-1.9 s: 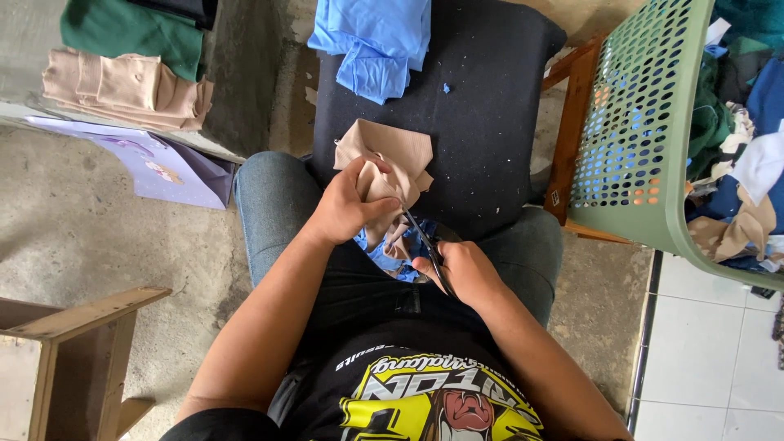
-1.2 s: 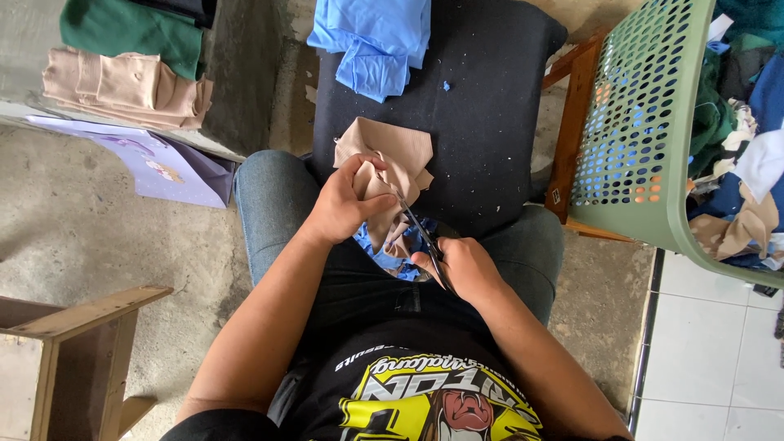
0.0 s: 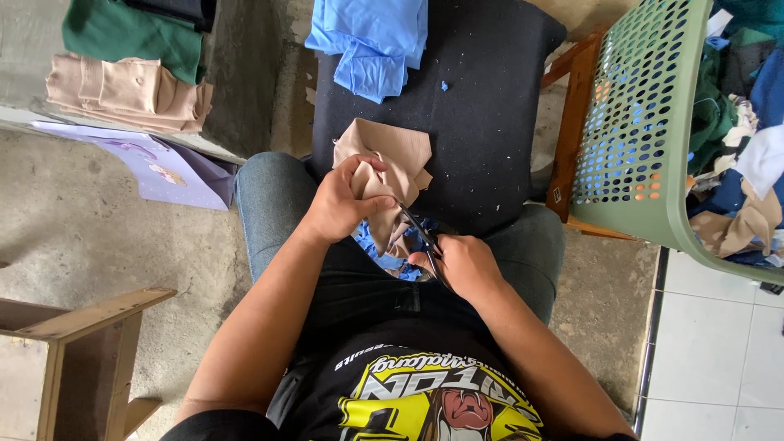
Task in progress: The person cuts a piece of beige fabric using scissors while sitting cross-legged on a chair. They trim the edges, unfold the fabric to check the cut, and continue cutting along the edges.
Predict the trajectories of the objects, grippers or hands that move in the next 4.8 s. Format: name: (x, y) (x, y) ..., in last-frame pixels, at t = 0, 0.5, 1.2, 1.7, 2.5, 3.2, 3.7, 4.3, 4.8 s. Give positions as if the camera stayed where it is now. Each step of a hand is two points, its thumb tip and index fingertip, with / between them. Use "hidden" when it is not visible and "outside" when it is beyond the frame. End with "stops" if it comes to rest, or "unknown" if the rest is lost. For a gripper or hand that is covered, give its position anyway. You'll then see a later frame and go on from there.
left hand: (401, 203)/(389, 166) (400, 203)/(388, 167) (396, 199)/(383, 160) (401, 205)/(388, 163) (393, 202)/(382, 162) (388, 199)/(377, 159) (389, 201)/(380, 159) (382, 193)/(372, 158) (386, 199)/(377, 159)

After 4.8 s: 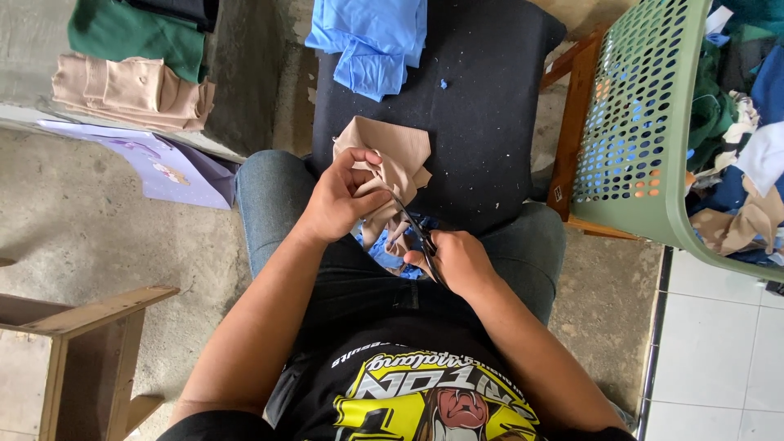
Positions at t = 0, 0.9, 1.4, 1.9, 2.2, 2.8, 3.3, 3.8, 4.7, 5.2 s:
left hand: (388, 198)/(379, 159) (388, 198)/(379, 160) (383, 188)/(384, 184) (384, 188)/(385, 184) (386, 189)/(386, 185) (385, 191)/(384, 187) (385, 193)/(384, 190) (381, 186)/(383, 187) (383, 190)/(384, 192) (384, 194)/(383, 197)

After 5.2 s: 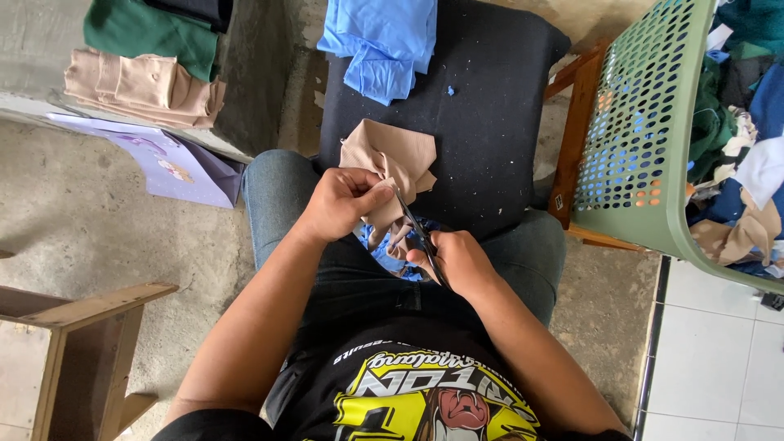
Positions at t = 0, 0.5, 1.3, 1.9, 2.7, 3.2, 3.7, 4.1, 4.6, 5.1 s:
black-handled scissors: (421, 236) (423, 238) (423, 239) (422, 239) (424, 240) (423, 239) (428, 229) (468, 211) (426, 183) (435, 231)
left hand: (389, 192)/(388, 196) (388, 197)/(386, 200) (388, 194)/(388, 197) (387, 197)/(389, 200) (388, 197)/(391, 195) (389, 199)/(392, 196) (386, 195)/(390, 194) (379, 178)/(386, 181) (332, 168)/(342, 171) (309, 166)/(318, 167)
right hand: (400, 255)/(438, 268) (402, 251)/(440, 268) (402, 253)/(439, 269) (401, 252)/(437, 269) (404, 251)/(439, 271) (403, 251)/(437, 269) (411, 245)/(439, 263) (460, 213)/(437, 233) (413, 192)/(425, 197) (425, 266)/(448, 260)

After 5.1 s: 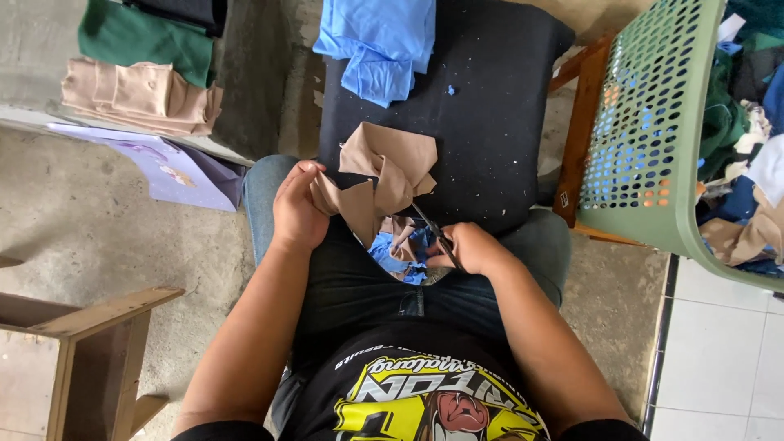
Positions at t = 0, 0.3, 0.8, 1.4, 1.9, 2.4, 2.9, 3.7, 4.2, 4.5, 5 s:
beige fabric piece: (383, 181) (390, 179) (383, 190) (399, 206) (403, 199) (418, 192) (420, 195) (409, 180) (413, 190) (404, 186) (433, 182)
black-handled scissors: (437, 233) (447, 206) (435, 219) (488, 206) (473, 208) (524, 192) (502, 168) (512, 156) (578, 165) stops
left hand: (309, 170)/(319, 170) (360, 191)/(369, 192) (359, 188)/(368, 191) (343, 172)/(351, 175) (388, 185)/(396, 190) (404, 220)/(384, 173) (370, 188)/(381, 167) (382, 175)/(393, 190) (373, 174)/(376, 155) (347, 158)/(353, 153) (402, 194)/(407, 203)
right hand: (427, 267)/(450, 261) (398, 234)/(424, 225) (395, 252)/(419, 244) (440, 228)/(446, 207) (419, 225)/(426, 194) (458, 205)/(461, 184) (481, 191)/(489, 192) (489, 174)/(508, 182) (425, 240)/(417, 226) (445, 198)/(450, 218) (452, 195)/(487, 128)

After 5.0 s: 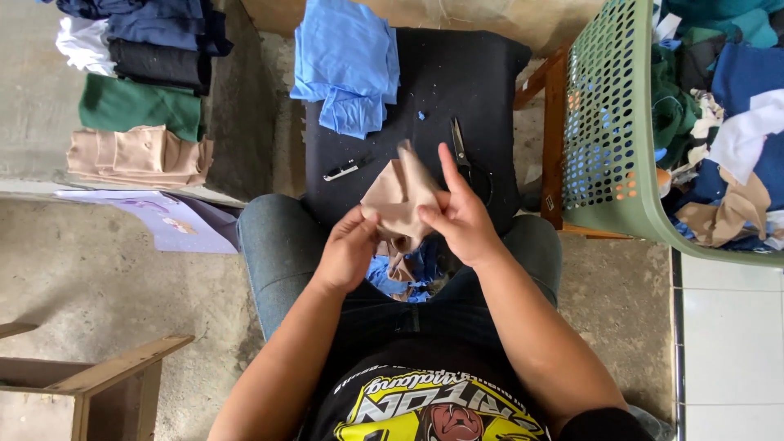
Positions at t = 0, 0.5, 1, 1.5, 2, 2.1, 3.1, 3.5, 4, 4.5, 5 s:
beige fabric piece: (401, 200) (395, 223) (379, 180) (359, 188) (384, 195) (389, 193) (419, 176) (435, 198) (450, 181) (437, 175) (434, 184)
left hand: (375, 214)/(380, 221) (355, 224)/(367, 218) (382, 252)/(325, 156) (369, 234)/(308, 121) (364, 202)/(340, 133) (366, 189)/(346, 138) (388, 170)/(388, 167) (386, 187)/(371, 169) (398, 213)/(389, 221) (357, 186)/(359, 212) (376, 251)/(378, 216)
right hand: (419, 210)/(444, 145) (422, 260)/(416, 207) (383, 244)/(396, 207) (467, 261)/(429, 229) (427, 196)/(424, 159) (430, 182)/(428, 162) (472, 149)/(479, 146) (483, 163)/(487, 152) (498, 140)/(497, 127) (499, 119)/(497, 107) (427, 226)/(415, 194)

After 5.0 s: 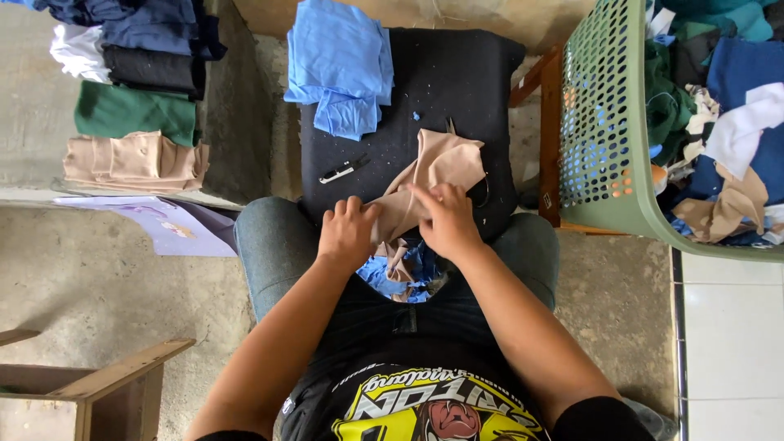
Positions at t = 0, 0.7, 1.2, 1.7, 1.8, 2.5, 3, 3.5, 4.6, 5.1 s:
beige fabric piece: (428, 178) (375, 213) (365, 218) (362, 220) (373, 207) (375, 170) (368, 172) (380, 189) stops
left hand: (372, 247)/(372, 211) (326, 163)/(325, 184) (294, 160)/(291, 185) (382, 195)/(365, 198) (370, 233)/(352, 192) (332, 169)/(290, 128) (376, 250)/(364, 252) (322, 188)/(319, 191) (369, 208)/(370, 204) (351, 211)/(345, 186)
right hand: (422, 220)/(409, 188) (405, 253)/(416, 236) (437, 265)/(447, 255) (385, 207)/(384, 198) (395, 186)/(391, 180) (428, 182)/(444, 150) (410, 220)/(415, 222) (408, 231)/(413, 237) (406, 230)/(416, 188) (410, 240)/(431, 172)

